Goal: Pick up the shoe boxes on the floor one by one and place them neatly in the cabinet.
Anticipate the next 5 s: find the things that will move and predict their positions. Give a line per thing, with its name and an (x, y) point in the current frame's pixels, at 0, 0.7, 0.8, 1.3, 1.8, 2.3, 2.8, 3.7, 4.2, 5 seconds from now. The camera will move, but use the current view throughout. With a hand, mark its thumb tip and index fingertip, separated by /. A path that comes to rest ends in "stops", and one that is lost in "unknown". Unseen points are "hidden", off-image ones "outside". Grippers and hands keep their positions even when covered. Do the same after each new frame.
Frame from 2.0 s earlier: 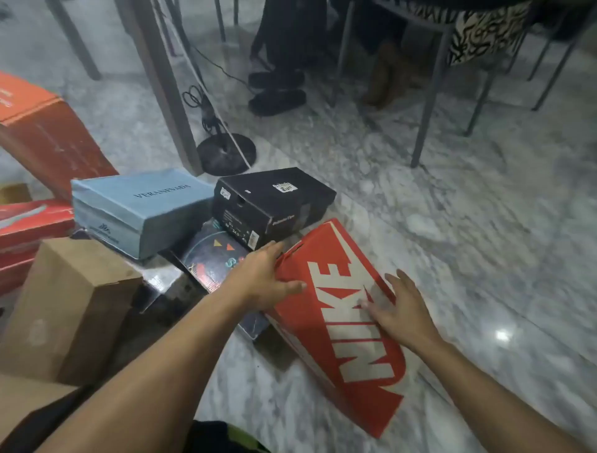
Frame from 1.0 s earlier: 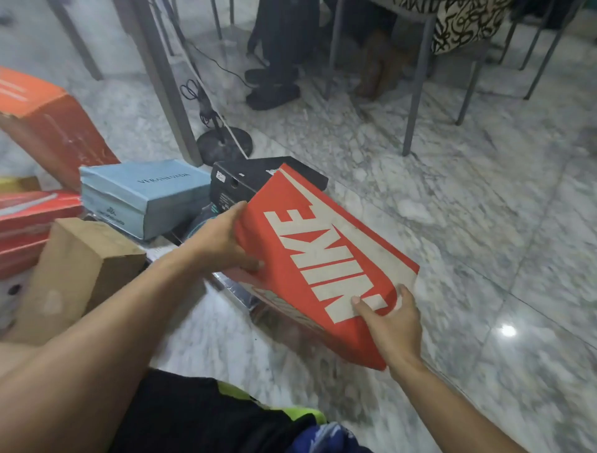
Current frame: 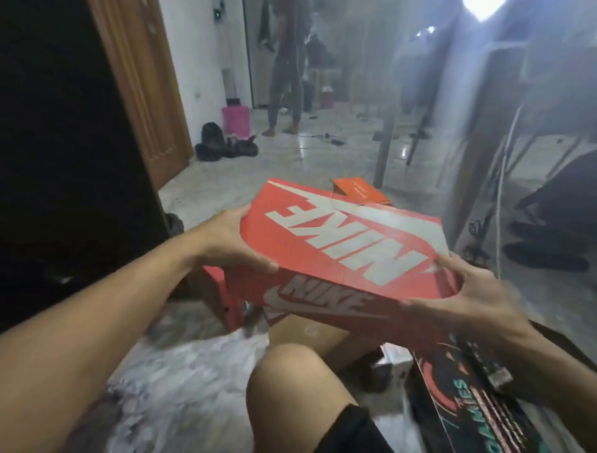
red Nike shoe box: (338, 262) (88, 260) (60, 267) outside outside outside outside outside outside outside
left hand: (281, 270)/(276, 215) (63, 300)/(39, 258) (31, 314)/(3, 275) outside outside outside outside outside (44, 319)/(31, 314) (391, 314)/(368, 297)
right hand: (402, 310)/(413, 255) (199, 266)/(207, 224) (176, 267)/(190, 219) (70, 304)/(84, 268) (28, 329)/(20, 303) (22, 324)/(13, 321) (13, 328)/(2, 305) (25, 317)/outside (105, 291)/(100, 270) (412, 313)/(410, 290)

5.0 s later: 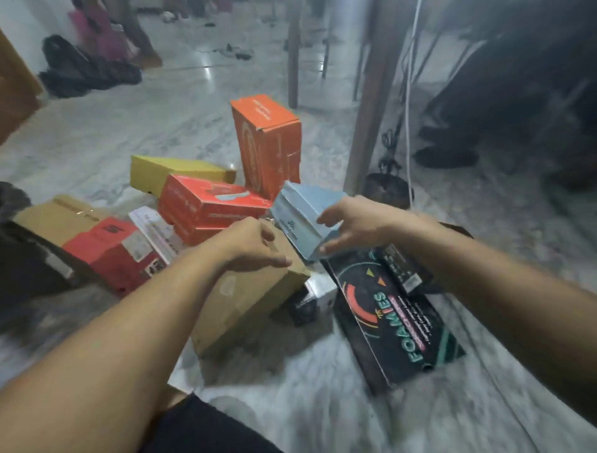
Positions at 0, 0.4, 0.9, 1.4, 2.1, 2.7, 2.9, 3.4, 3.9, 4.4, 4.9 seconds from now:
black Onitsuka Tiger shoe box: (410, 264) (410, 264) (445, 245) (443, 242) (431, 248) (449, 240) (460, 220) (230, 170) outside outside outside
left hand: (296, 259)/(273, 242) (366, 287)/(350, 275) (383, 281)/(368, 265) (398, 275)/(383, 262) (372, 274)/(357, 250) (392, 262)/(374, 249) (381, 233)/(363, 224) (183, 177)/(160, 165) outside outside outside
right hand: (319, 252)/(317, 224) (412, 290)/(424, 282) (451, 258)/(451, 278) (449, 247)/(439, 267) (451, 260)/(481, 288) (489, 241)/(524, 238) (508, 218)/(544, 200) (342, 152)/(357, 126) (57, 223)/(33, 202) outside outside

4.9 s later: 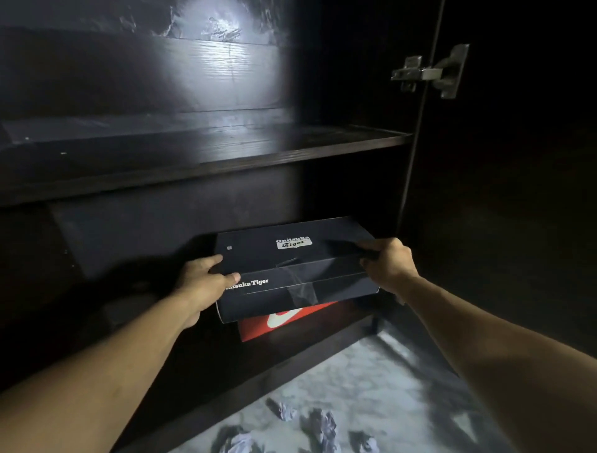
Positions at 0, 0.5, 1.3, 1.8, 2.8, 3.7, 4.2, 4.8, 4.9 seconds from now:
black Onitsuka Tiger shoe box: (298, 266) (289, 253) (290, 242) (303, 264) stops
left hand: (240, 278)/(221, 254) (248, 267)/(232, 257) (273, 266)/(257, 243) outside unknown
right hand: (366, 259)/(362, 245) (339, 243)/(334, 238) (365, 254)/(361, 242) outside unknown

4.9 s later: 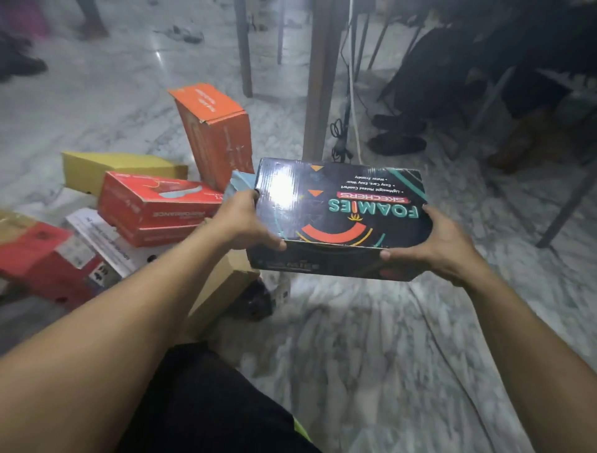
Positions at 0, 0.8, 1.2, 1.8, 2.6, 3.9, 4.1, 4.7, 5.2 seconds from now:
black Skechers Foamies shoe box: (340, 217) outside outside outside outside outside outside stops
left hand: (286, 246)/(270, 211) outside outside unknown
right hand: (381, 258)/(406, 211) (47, 223)/(81, 151) outside outside outside outside outside (136, 200)/(134, 189) (267, 222)/(277, 222)

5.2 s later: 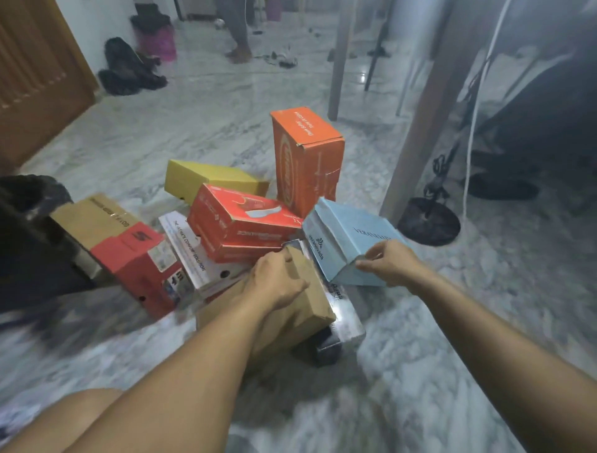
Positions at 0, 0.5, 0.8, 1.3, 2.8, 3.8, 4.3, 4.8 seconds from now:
light blue Veranevada shoe box: (350, 241) (357, 240) (358, 230) (324, 212) (107, 222) outside outside outside
left hand: (309, 280)/(293, 257) (332, 263)/(317, 240) (322, 242)/(307, 232) (287, 220)/(260, 209) outside unknown
right hand: (355, 265)/(364, 266) (363, 239)/(354, 262) (356, 233)/(351, 250) (318, 221)/(322, 237) (147, 203)/(179, 169) unknown

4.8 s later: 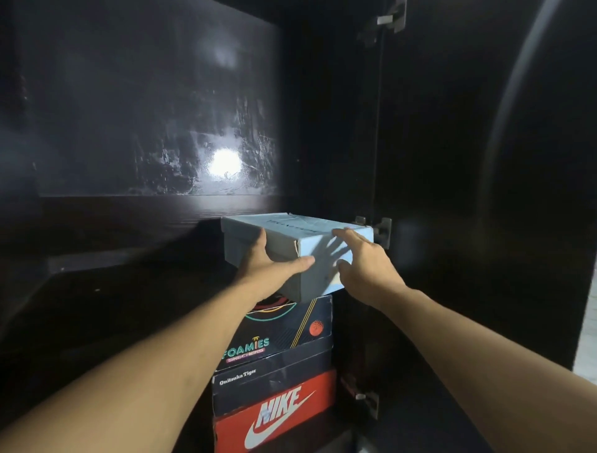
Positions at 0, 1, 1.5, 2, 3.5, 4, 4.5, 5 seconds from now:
brown cardboard shoe box with diamond logo: hidden hidden hidden hidden outside outside (401, 240) (355, 211)
left hand: (312, 257)/(262, 226) (309, 299)/(300, 286) outside unknown
right hand: (343, 263)/(332, 228) (376, 293)/(370, 267) outside unknown

